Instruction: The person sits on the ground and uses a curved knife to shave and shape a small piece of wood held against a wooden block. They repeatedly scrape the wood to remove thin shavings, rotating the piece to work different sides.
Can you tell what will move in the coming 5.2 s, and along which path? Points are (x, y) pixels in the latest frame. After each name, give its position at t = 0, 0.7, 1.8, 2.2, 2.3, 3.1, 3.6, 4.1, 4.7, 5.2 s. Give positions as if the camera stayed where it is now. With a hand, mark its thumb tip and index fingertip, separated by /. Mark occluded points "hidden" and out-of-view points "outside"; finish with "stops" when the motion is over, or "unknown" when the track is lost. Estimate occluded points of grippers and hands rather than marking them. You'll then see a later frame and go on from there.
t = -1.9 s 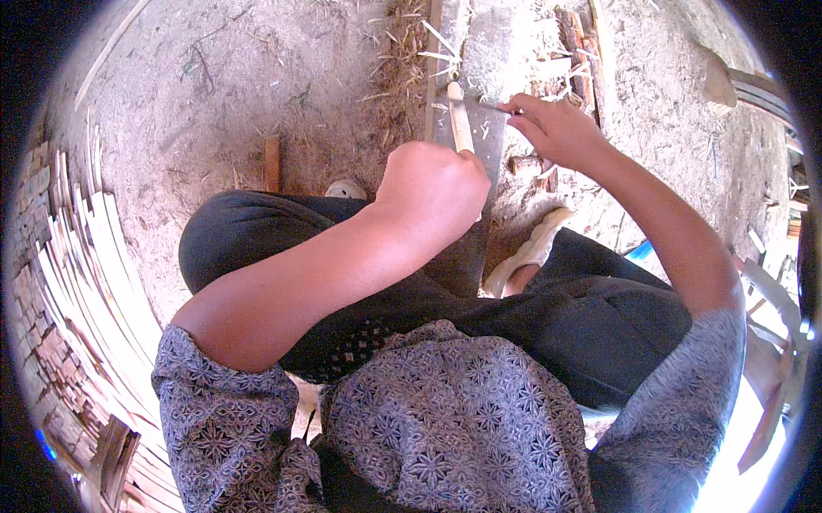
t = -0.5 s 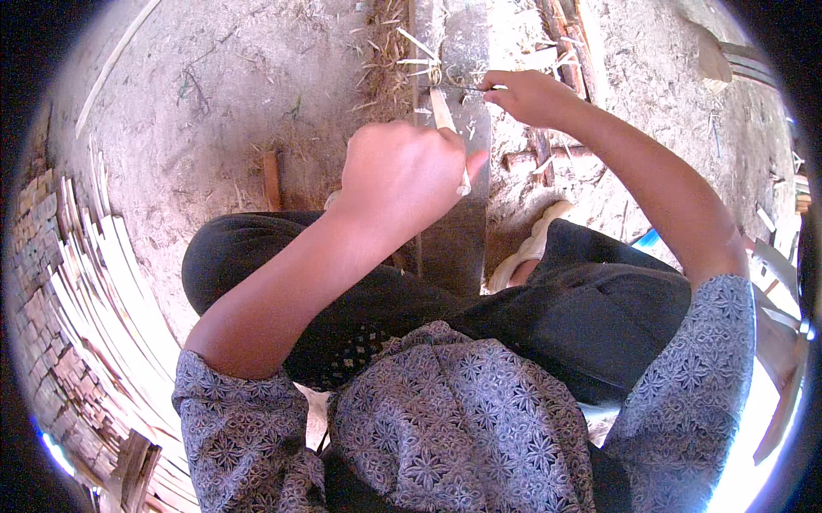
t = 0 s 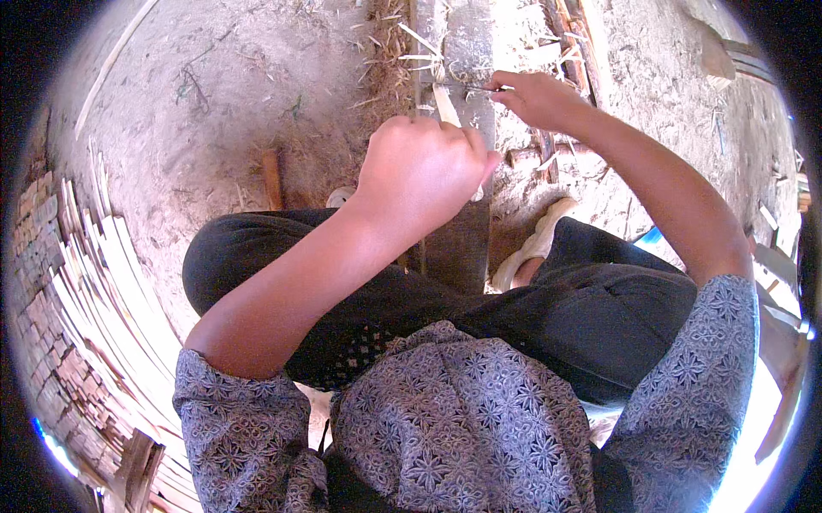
small pale wooden stick: (452, 122) (440, 107) (448, 135) (450, 126) (447, 128) (445, 137) (447, 134) (452, 133) (455, 134) (449, 130)
curved metal knife: (482, 88) (475, 87) (482, 109) (477, 94) (478, 104) (481, 113) (478, 101) (472, 92) (477, 94) (475, 101)
left hand: (482, 164)/(446, 159) (482, 167)/(449, 148) (486, 191)/(459, 180) (491, 183)/(459, 172) (493, 183)/(460, 173) (487, 204)/(455, 189) (486, 200)/(456, 184) (484, 190)/(467, 186) (479, 188)/(477, 185) (486, 185)/(462, 177)
right hand: (494, 97)/(489, 88) (488, 96)/(484, 87) (505, 119)/(498, 107) (492, 103)/(493, 94) (498, 109)/(500, 101) (500, 118)/(499, 112) (499, 111)/(495, 101) (483, 101)/(484, 97) (492, 101)/(486, 94) (494, 107)/(491, 100)

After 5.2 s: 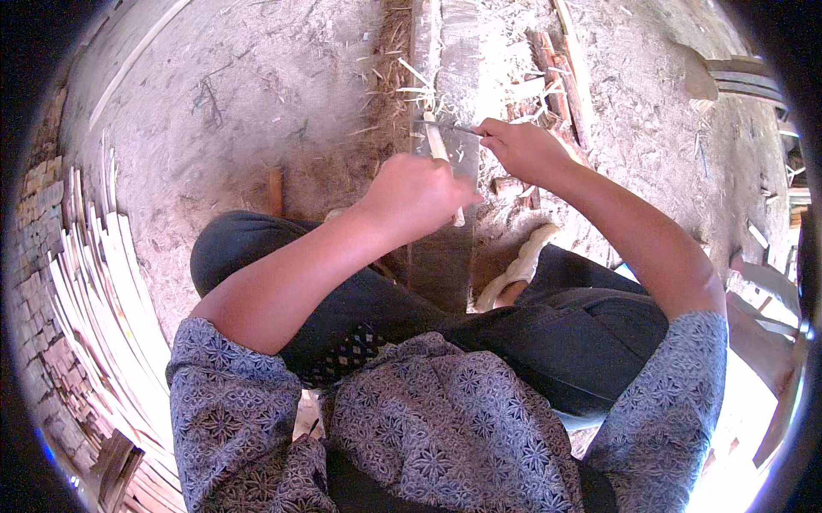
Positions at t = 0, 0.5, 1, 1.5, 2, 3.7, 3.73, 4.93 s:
curved metal knife: (467, 131) (469, 134) (467, 113) (474, 139) (469, 117) (465, 147) (457, 141) (468, 135)
left hand: (470, 203)/(450, 196) (462, 207)/(443, 196) (458, 205)/(452, 193) (444, 204)/(440, 195) (445, 197)/(444, 190) (448, 198)/(437, 190) (448, 200)/(437, 192) (460, 218)/(441, 207)
right hand: (483, 137)/(483, 130) (490, 145)/(484, 138) (484, 119)/(482, 114) (495, 147)/(488, 137) (478, 127)/(478, 119) (487, 150)/(477, 141) (484, 151)/(474, 142) (482, 141)/(481, 135)

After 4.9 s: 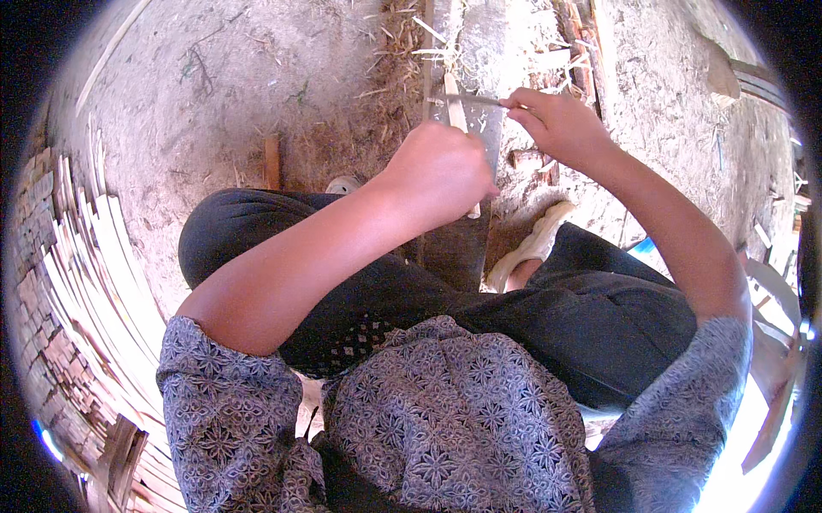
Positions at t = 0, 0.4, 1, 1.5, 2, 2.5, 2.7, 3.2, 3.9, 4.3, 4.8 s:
small pale wooden stick: (460, 124) (458, 127) (455, 127) (461, 127) (463, 126) (464, 145) (464, 144) (471, 138) (467, 140) (466, 138) (474, 138)
curved metal knife: (495, 103) (492, 97) (492, 102) (491, 92) (489, 80) (496, 114) (503, 136) (497, 90) (500, 90) (512, 131) (507, 91)
right hand: (512, 111)/(508, 104) (506, 103)/(503, 95) (512, 109)/(509, 104) (511, 102)/(511, 94) (501, 86)/(500, 80) (518, 125)/(513, 115) (531, 147)/(520, 135) (517, 97)/(513, 91) (517, 96)/(515, 89) (537, 139)/(531, 130) (523, 99)/(521, 91)

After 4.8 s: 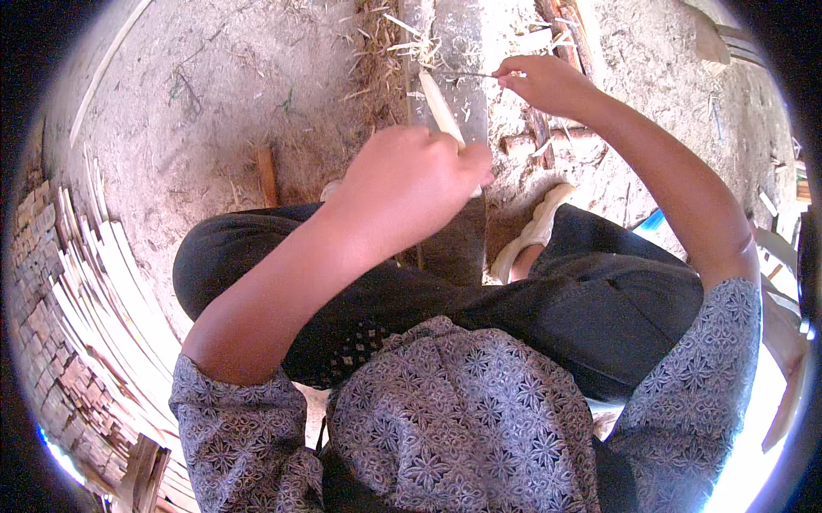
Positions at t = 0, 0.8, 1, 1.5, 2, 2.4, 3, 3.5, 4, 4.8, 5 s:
small pale wooden stick: (450, 126) (440, 116) (439, 114) (440, 121) (447, 108) (439, 113) (441, 106) (441, 107) (441, 119) (449, 105) (444, 103)
curved metal knife: (485, 76) (504, 69) (505, 69) (486, 114) (480, 69) (482, 109) (474, 98) (477, 73) (463, 95) (459, 69) (466, 70)
left hand: (477, 178)/(455, 166) (467, 164)/(444, 152) (462, 160)/(443, 150) (459, 169)/(449, 156) (478, 168)/(462, 155) (489, 168)/(454, 162) (485, 143)/(454, 141) (483, 149)/(450, 146) (488, 170)/(448, 163) (504, 151)/(463, 149) (500, 158)/(458, 153)
right hand: (502, 81)/(500, 74) (527, 79)/(518, 68) (527, 79)/(517, 68) (519, 122)/(512, 115) (492, 70)/(495, 64) (507, 120)/(508, 112) (493, 110)/(499, 104) (491, 77)/(495, 74) (481, 103)/(484, 98) (468, 69)/(476, 68) (480, 73)/(486, 72)

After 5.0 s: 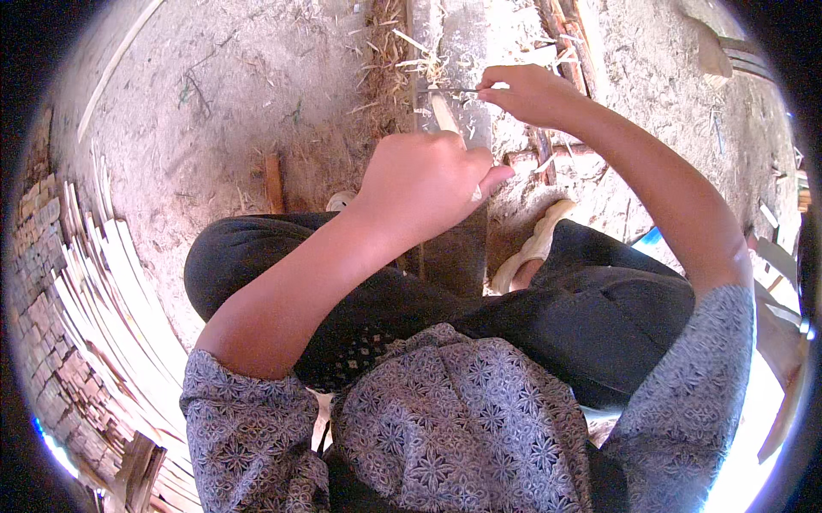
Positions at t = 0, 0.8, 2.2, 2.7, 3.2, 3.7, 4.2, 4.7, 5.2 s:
curved metal knife: (471, 90) (483, 99) (449, 84) (480, 100) (483, 97) (454, 80) (468, 81) (481, 117) (469, 92)
left hand: (501, 180)/(462, 174) (491, 191)/(452, 182) (485, 179)/(466, 173) (473, 184)/(459, 177) (464, 189)/(455, 183) (466, 183)/(465, 179) (480, 187)/(464, 181) (477, 187)/(458, 178) (485, 185)/(460, 174)
right hand: (485, 93)/(490, 92) (501, 106)/(505, 102) (462, 87)/(468, 85) (496, 108)/(500, 102) (498, 98)/(508, 92) (463, 82)/(474, 77) (477, 83)/(486, 77) (496, 116)/(504, 113) (485, 94)/(496, 89)

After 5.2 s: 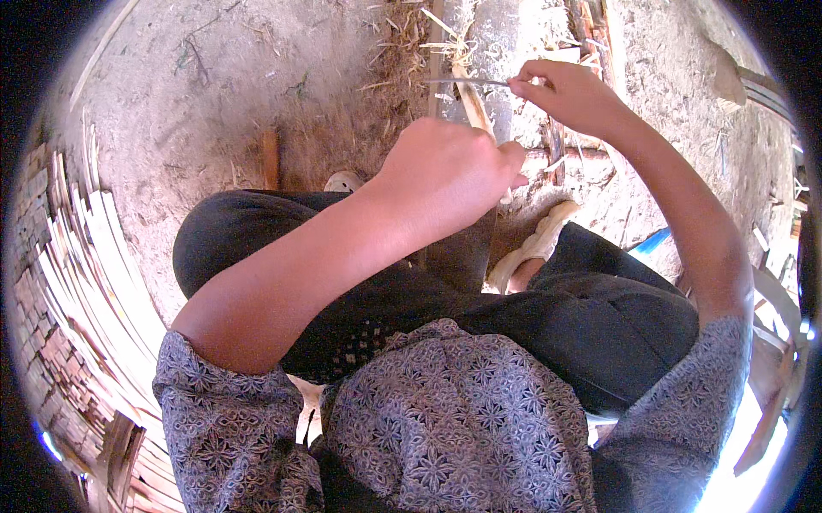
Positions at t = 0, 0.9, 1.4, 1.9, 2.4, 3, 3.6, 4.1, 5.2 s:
curved metal knife: (497, 83) (525, 112) (507, 79) (497, 72) (517, 102) (515, 102) (481, 93) (494, 75) (515, 104)
left hand: (512, 184)/(486, 168) (504, 182)/(486, 163) (516, 185)/(491, 166) (522, 174)/(499, 153) (519, 182)/(493, 160) (511, 179)/(492, 167) (498, 177)/(490, 169) (513, 172)/(498, 159) (490, 186)/(483, 179)
right hand: (515, 88)/(525, 85) (546, 119)/(551, 114) (517, 85)/(526, 81) (506, 75)/(513, 71) (535, 103)/(542, 104) (531, 107)/(542, 107) (498, 95)/(506, 92) (509, 83)/(515, 78) (532, 110)/(538, 105)

